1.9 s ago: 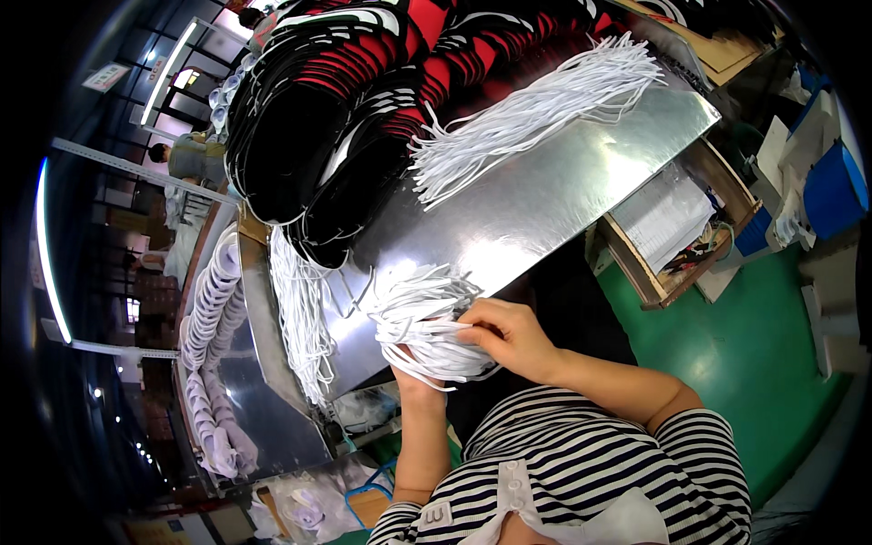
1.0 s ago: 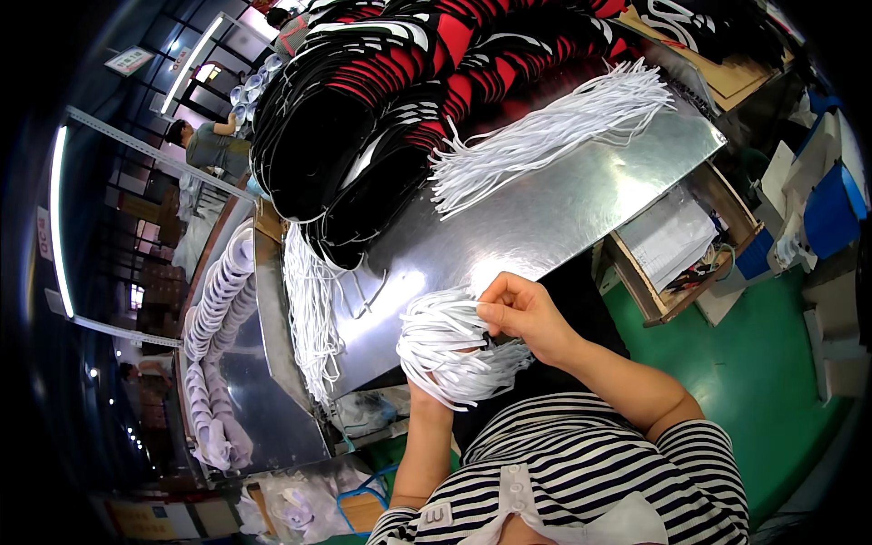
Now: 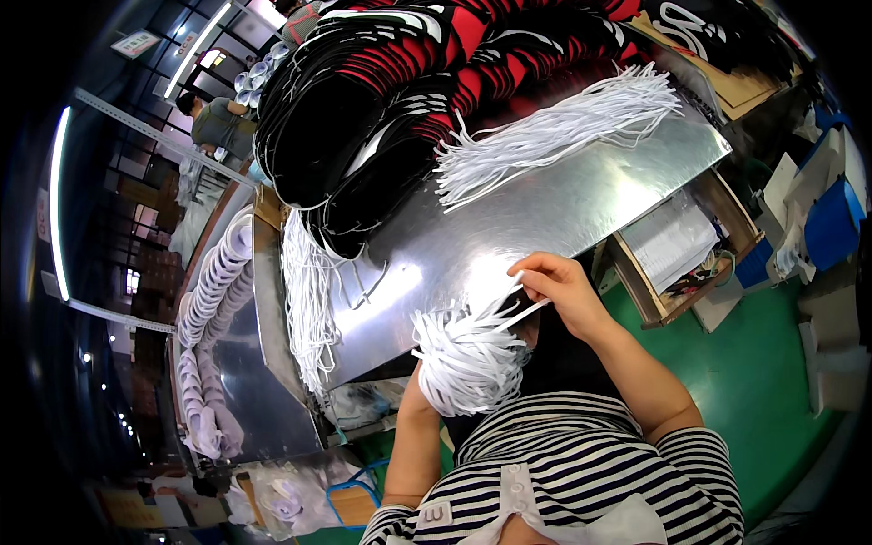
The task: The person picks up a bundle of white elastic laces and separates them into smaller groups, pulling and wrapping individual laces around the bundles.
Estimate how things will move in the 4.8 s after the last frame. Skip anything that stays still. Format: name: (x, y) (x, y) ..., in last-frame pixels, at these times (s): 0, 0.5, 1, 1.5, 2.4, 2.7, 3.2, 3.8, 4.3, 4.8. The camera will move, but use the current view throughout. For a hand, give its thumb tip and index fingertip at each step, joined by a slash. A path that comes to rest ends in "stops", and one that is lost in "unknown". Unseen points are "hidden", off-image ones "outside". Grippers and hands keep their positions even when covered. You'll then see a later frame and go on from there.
bundle of white laces: (469, 357) (478, 333) (491, 340) (505, 339) (493, 341) (467, 332) (468, 326) (413, 336) (417, 326) (402, 330)
left hand: (456, 344)/(470, 326) (499, 339)/(487, 318) (501, 341)/(503, 327) (508, 345)/(500, 319) (491, 330)/(490, 312) (462, 313)/(464, 296) (453, 307)/(469, 297) (381, 316)/(389, 326) (379, 278)/(382, 300) (320, 253)/(326, 268)
right hand: (524, 280)/(512, 277) (520, 319)/(508, 304) (507, 323)/(501, 309) (533, 252)/(523, 257) (556, 237)/(540, 245) (507, 320)/(501, 302) (516, 283)/(515, 279) (526, 268)/(517, 263) (476, 356)/(442, 295) (516, 433)/(488, 410)

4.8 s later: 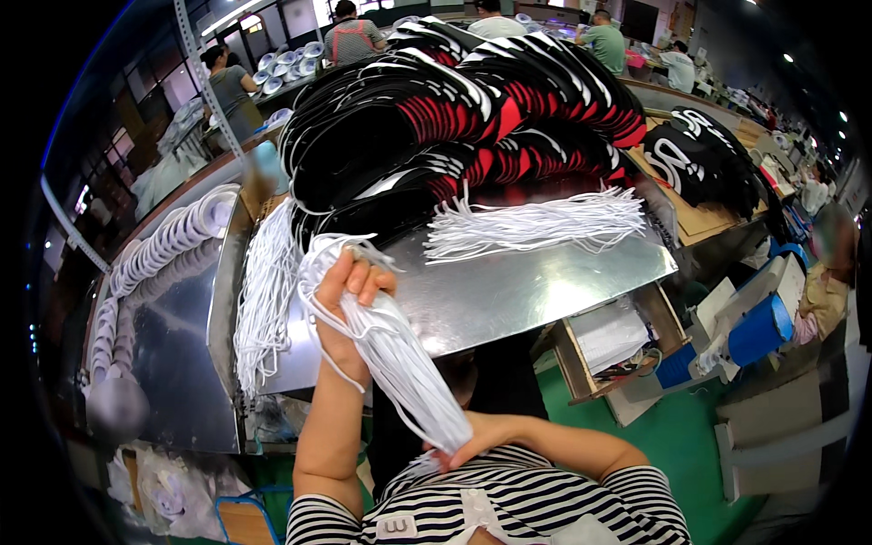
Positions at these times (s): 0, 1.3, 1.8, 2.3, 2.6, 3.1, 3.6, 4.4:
bundle of white laces: (388, 347) (507, 233) (531, 225) stops
bundle of white laces tied at one end: (266, 292) (266, 292) (266, 292) (285, 273) (239, 276) (167, 443) (164, 540) outside
left hand: (343, 254)/(346, 269) (407, 228)/(412, 225) (280, 233)/(275, 230) (292, 214)/(279, 211) (208, 217)/(209, 210) (255, 299)/(201, 232) (237, 450)/(132, 262) (177, 348)/(251, 223)
right hand: (459, 467)/(430, 446) (612, 229)/(597, 212) (603, 235)/(592, 204) (594, 310)/(594, 294) (500, 305)/(495, 292) (254, 309)/(227, 235) (255, 184)/(237, 84) (321, 355)/(304, 299)

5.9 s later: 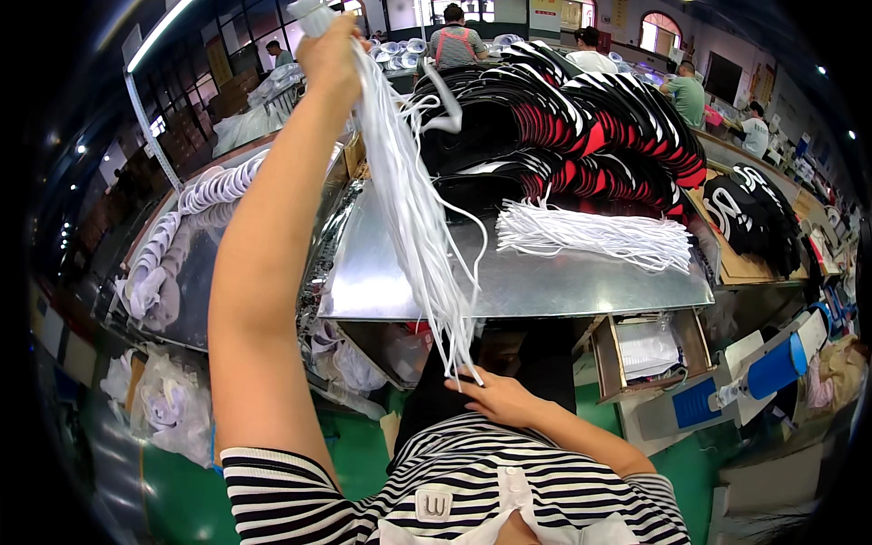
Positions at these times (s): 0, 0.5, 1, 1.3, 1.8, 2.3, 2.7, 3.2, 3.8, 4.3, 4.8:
bundle of white laces tied at one end: (406, 198) (410, 142) (425, 163) (418, 149) (444, 137) (457, 116) (425, 139) (426, 138) (454, 105) (413, 137) (387, 131)
left hand: (349, 12)/(346, 25) outside outside outside outside outside outside outside outside outside outside
right hand: (471, 406)/(450, 380) (524, 269)/(523, 243) (464, 368)/(448, 341) (539, 304)/(547, 286) (558, 268)/(556, 262) (469, 296)/(474, 274) (534, 222)/(551, 197) (473, 323)/(471, 308) (439, 265)/(443, 238) (540, 305)/(535, 310) (546, 334)/(537, 330)

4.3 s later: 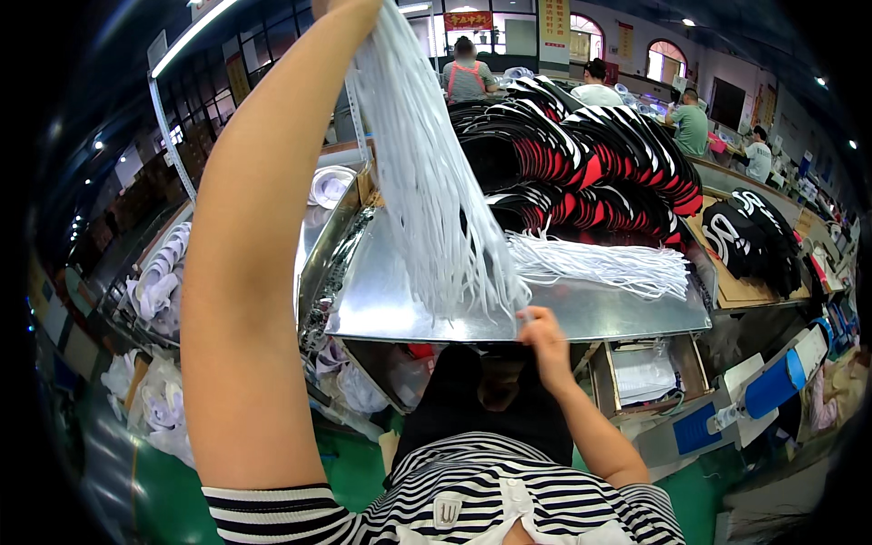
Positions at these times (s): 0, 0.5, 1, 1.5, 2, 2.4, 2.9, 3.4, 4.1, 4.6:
bundle of white laces tied at one end: (425, 170) (401, 164) (402, 181) (407, 181) (445, 148) (432, 181) (419, 210) (387, 216) (400, 199) (408, 199)
left hand: outside outside outside outside outside outside outside/(416, 8) (328, 51)/(323, 69) (388, 20)/(388, 31) (366, 9)/(366, 9)
right hand: (536, 327)/(532, 331) (539, 350)/(531, 347) (528, 321)/(521, 319) (512, 337)/(511, 338) (432, 280)/(430, 253) (508, 270)/(510, 259) (429, 378)/(421, 350) (504, 370)/(497, 369) (475, 304)/(475, 273) (463, 385)/(452, 360)

